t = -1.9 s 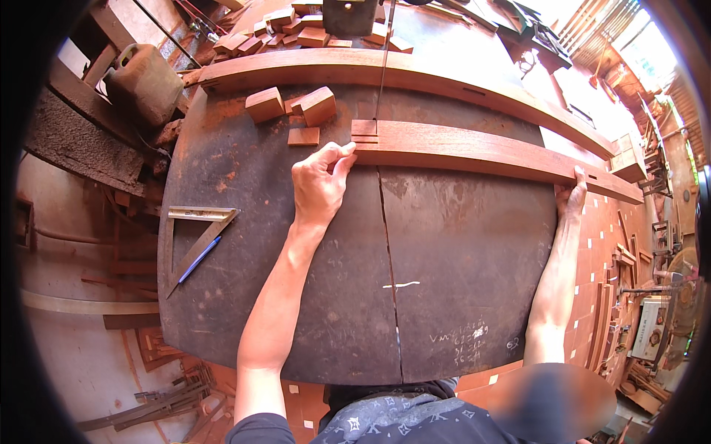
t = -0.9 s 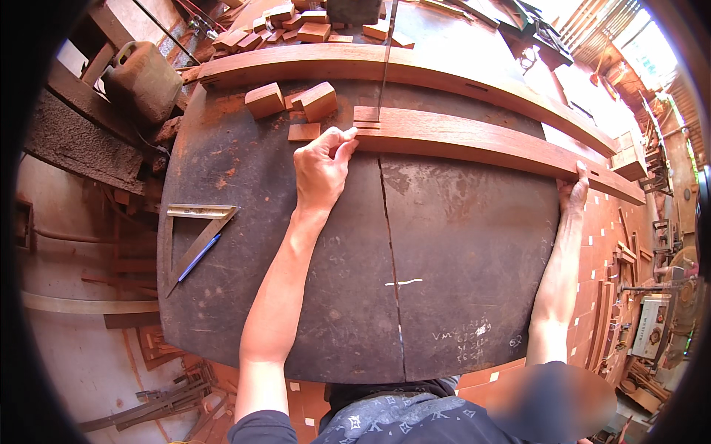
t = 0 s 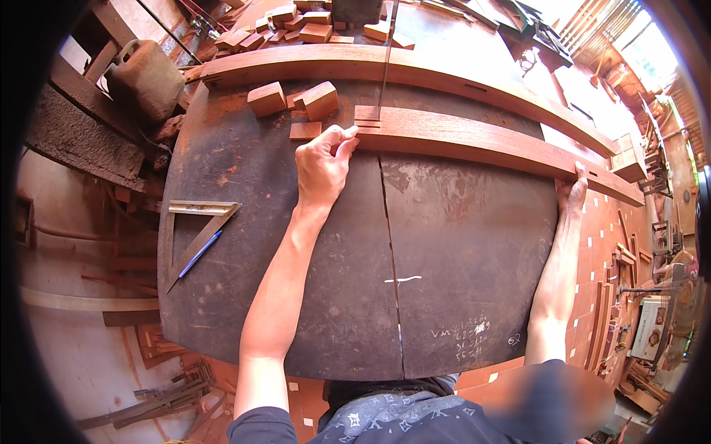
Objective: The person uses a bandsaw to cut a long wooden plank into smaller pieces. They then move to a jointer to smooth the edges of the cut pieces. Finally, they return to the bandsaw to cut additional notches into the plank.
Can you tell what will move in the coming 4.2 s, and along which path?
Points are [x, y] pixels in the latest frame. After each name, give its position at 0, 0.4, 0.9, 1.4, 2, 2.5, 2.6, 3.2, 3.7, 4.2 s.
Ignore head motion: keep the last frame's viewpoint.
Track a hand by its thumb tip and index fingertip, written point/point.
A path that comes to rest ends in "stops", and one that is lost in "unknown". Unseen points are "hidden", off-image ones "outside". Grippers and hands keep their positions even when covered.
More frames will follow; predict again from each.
long wooden plank with notched end: [491, 143] [492, 142] [493, 143] [493, 142] [511, 162] [517, 150] [514, 147] [509, 142] stops
left hand: [355, 137]/[351, 135] [356, 136]/[352, 133] [355, 139]/[351, 135] [355, 139]/[353, 134] [478, 175]/[468, 132] [484, 159]/[474, 120] [482, 158]/[473, 120] [482, 152]/[472, 115] stops

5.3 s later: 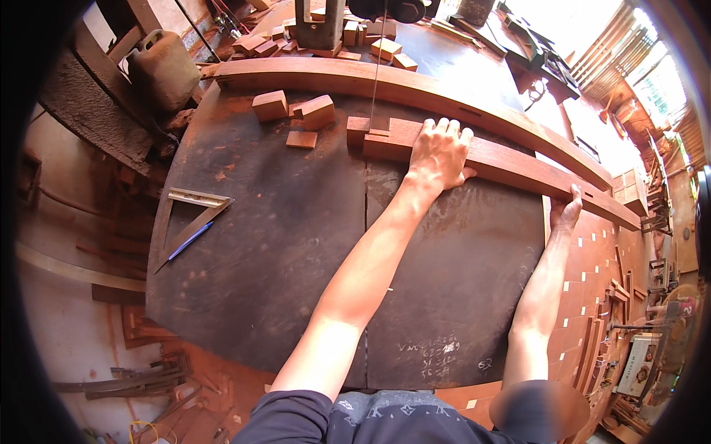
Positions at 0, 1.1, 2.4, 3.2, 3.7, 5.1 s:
long wooden plank with notched end: [505, 164] [522, 168] [296, 175] [351, 254] [432, 241] [483, 194]
right hand: [574, 184]/[572, 177] [585, 188]/[582, 183] [499, 289]/[532, 280] [516, 278]/[539, 246] [561, 260]/[572, 242] [573, 199]/[565, 202]

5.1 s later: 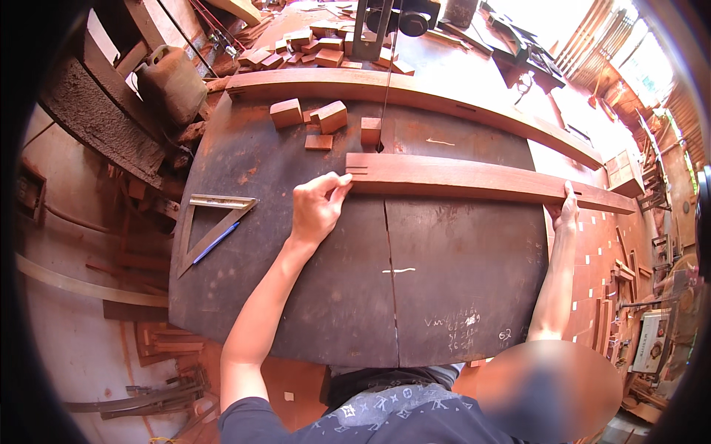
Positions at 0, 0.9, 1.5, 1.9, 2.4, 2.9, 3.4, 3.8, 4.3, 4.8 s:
long wooden plank with notched end: [487, 181] [484, 169] [483, 165] stops
left hand: [349, 182]/[345, 181] [363, 170]/[357, 170] [364, 165]/[360, 163] [364, 164]/[360, 161] [363, 164]/[359, 162] [363, 164]/[360, 161] [363, 163]/[360, 161] [363, 162]/[362, 157] stops

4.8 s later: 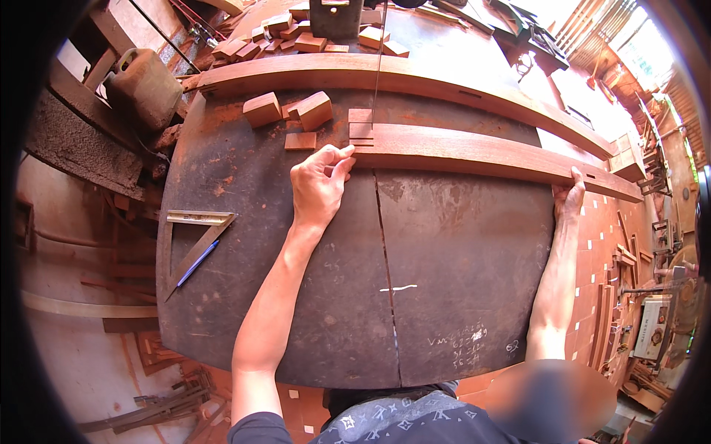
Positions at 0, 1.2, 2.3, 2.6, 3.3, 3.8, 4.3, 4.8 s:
left hand: [350, 157]/[349, 154] [351, 152]/[350, 149] [350, 155]/[348, 151] [350, 157]/[346, 154] [350, 149]/[351, 145] [351, 148]/[351, 142] [353, 147]/[350, 140] [357, 146]/[356, 138]

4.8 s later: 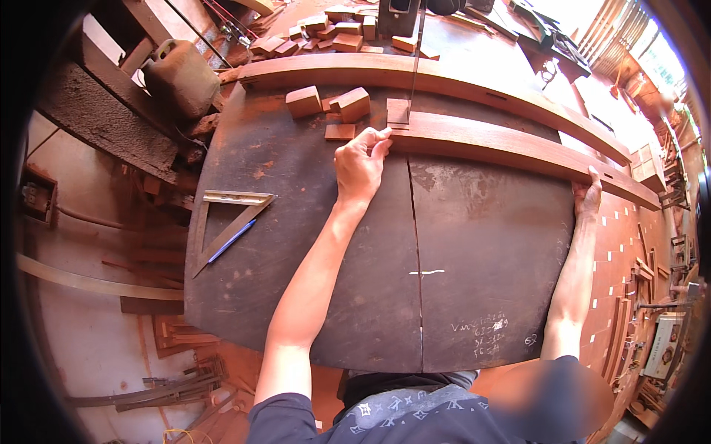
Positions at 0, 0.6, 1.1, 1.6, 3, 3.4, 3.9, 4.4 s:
long wooden plank with notched end: [514, 149] [531, 157] [565, 188] [561, 193] [530, 175] [536, 166] [529, 164] [527, 160]
left hand: [388, 140]/[387, 133] [382, 142]/[375, 143] [477, 227]/[467, 221] [550, 207]/[501, 189] [506, 189]/[488, 157] [509, 175]/[490, 143] [505, 174]/[487, 140] [505, 171]/[486, 139]
right hand: [590, 167]/[587, 164] [577, 165]/[574, 164] [600, 183]/[591, 177] [615, 203]/[604, 177] [606, 190]/[587, 172] [607, 184]/[590, 171] [595, 168]/[589, 165] [595, 166]/[589, 162]

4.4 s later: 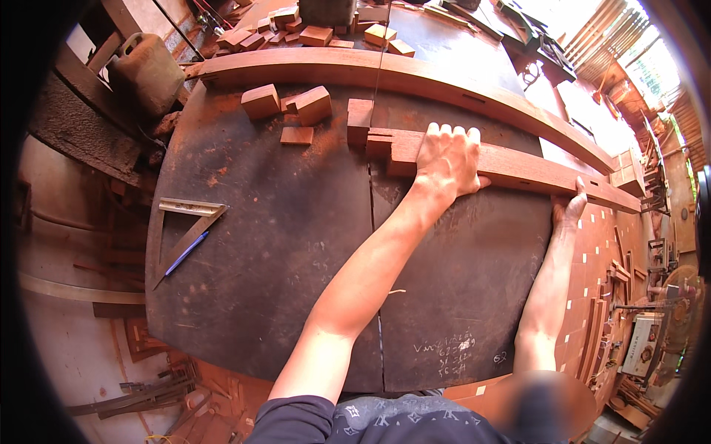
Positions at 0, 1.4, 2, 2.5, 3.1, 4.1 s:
long wooden plank with notched end: [508, 168] [508, 165] [507, 164] [507, 163] [508, 161] [519, 178]

